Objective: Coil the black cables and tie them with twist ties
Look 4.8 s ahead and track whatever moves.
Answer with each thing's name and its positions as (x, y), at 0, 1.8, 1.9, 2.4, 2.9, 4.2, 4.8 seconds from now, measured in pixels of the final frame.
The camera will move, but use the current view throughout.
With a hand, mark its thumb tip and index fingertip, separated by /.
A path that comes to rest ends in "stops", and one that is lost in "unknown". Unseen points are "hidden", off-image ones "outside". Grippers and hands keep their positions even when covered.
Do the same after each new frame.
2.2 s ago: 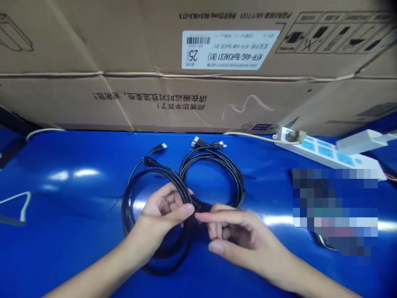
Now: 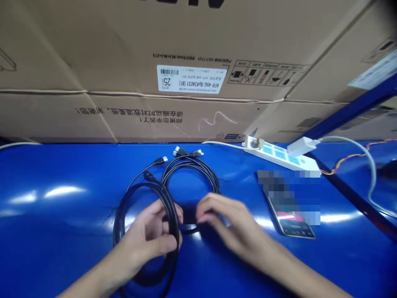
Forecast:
black HDMI cable: (146, 236) (165, 261) (162, 260) (156, 245) (154, 236) (151, 246) (155, 252)
black twist tie: hidden hidden hidden (199, 209) (194, 218) (192, 221) (196, 216)
right hand: (203, 210)/(201, 221) (211, 283)/(200, 225) (205, 265)/(195, 228) (195, 220)/(190, 191) (203, 230)/(191, 229) (205, 234)/(197, 238) (195, 223)/(195, 207)

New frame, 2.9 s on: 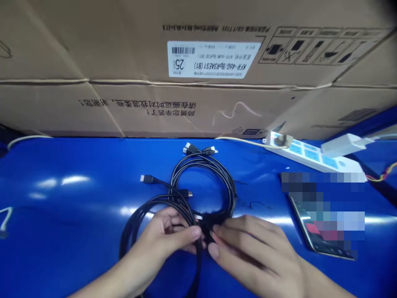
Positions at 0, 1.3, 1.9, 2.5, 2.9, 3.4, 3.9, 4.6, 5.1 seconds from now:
black HDMI cable: (161, 247) (159, 258) (163, 265) (163, 263) (162, 267) (160, 264) (156, 246) (160, 262) outside
black twist tie: (208, 230) (206, 235) (211, 231) (206, 235) (210, 246) (212, 244) (298, 199) (266, 190) (266, 190)
left hand: (206, 228)/(202, 224) (205, 234)/(198, 231) (217, 260)/(209, 254) (207, 241)/(200, 234) (214, 255)/(204, 245) (205, 240)/(195, 228) (207, 245)/(201, 220) (141, 232)/(136, 237) (75, 264)/(116, 233)
right hand: (219, 245)/(205, 245) (223, 256)/(212, 259) (211, 240)/(209, 218) (220, 235)/(209, 234) (217, 240)/(210, 250) (213, 248)/(209, 213) (290, 200)/(319, 203) (195, 237)/(202, 220) outside/(184, 239)

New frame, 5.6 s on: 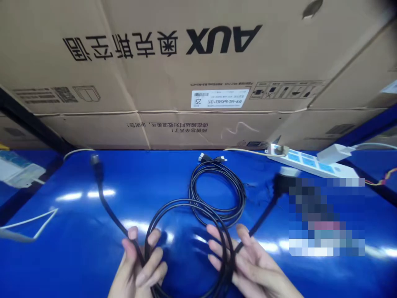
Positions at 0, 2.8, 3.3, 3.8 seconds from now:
black HDMI cable: (188, 247) (184, 248) (186, 249) (174, 235)
right hand: (236, 254)/(223, 234) (218, 245)/(216, 217) (203, 234)/(202, 218) (192, 219)/(178, 230)

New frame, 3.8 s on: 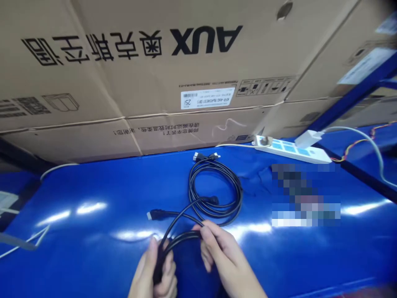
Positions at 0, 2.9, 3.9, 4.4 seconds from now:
black HDMI cable: (183, 244) (165, 254) (173, 255) (180, 257)
black twist tie: hidden hidden (212, 268) (211, 257)
left hand: (159, 235)/(171, 267) (193, 269)/(183, 242) (201, 278)/(208, 264) (213, 250)/(217, 232)
right hand: (199, 224)/(186, 237) (195, 265)/(191, 242) (212, 278)/(211, 261) (211, 256)/(210, 240)

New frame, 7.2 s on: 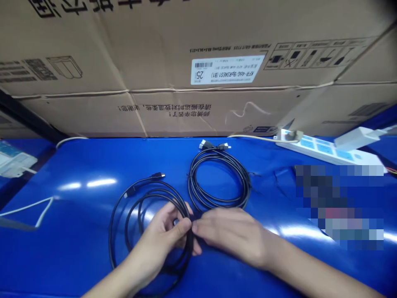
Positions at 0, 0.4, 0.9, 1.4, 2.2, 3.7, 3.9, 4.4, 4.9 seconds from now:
black HDMI cable: (151, 236) (149, 238) (151, 239) (150, 240) (154, 239) (150, 238) (149, 238) (155, 239) (155, 246)
black twist tie: (192, 223) (194, 226) (196, 235) (195, 228) (201, 237) (195, 232) (194, 231) hidden hidden
left hand: (197, 217)/(193, 213) (194, 219)/(191, 214) (200, 221)/(196, 222) (197, 224)/(194, 216) (206, 239)/(197, 230) (199, 233)/(191, 216) (197, 229)/(190, 215) (126, 223)/(122, 220) (108, 221)/(113, 221)
right hand: (199, 242)/(188, 244) (194, 221)/(198, 238) (191, 249)/(200, 246) (197, 227)/(199, 237) (199, 243)/(204, 247) (199, 239)/(195, 246) (198, 238)/(195, 244) (203, 207)/(199, 211) (164, 204)/(162, 201)

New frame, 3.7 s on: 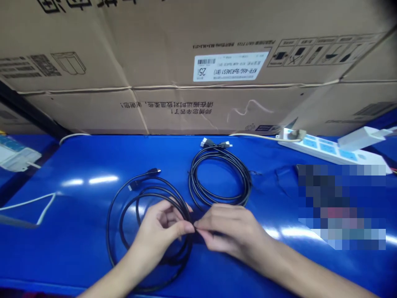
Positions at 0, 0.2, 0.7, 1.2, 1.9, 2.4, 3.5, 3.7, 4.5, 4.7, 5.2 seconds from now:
black HDMI cable: (150, 232) (149, 232) (155, 233) (153, 242) (146, 276) (151, 290) (151, 248) (145, 242) (127, 225) (124, 229) (128, 226)
black twist tie: (195, 227) (193, 225) hidden hidden hidden hidden hidden hidden (168, 218) (170, 220) (163, 226)
left hand: (198, 228)/(190, 211) (196, 224)/(189, 210) (127, 216)/(123, 214) (109, 214)/(114, 215) (117, 222)/(137, 257) (126, 248)/(139, 258) (123, 203)/(119, 241) unknown
right hand: (198, 233)/(194, 240) (197, 232)/(194, 239) (202, 202)/(199, 206) (164, 200)/(162, 196) (178, 202)/(165, 205) (207, 196)/(201, 203) (206, 153)/(201, 137) (208, 208)/(201, 205) (174, 221)/(171, 222) (175, 223)/(172, 224) (161, 217)/(164, 231)

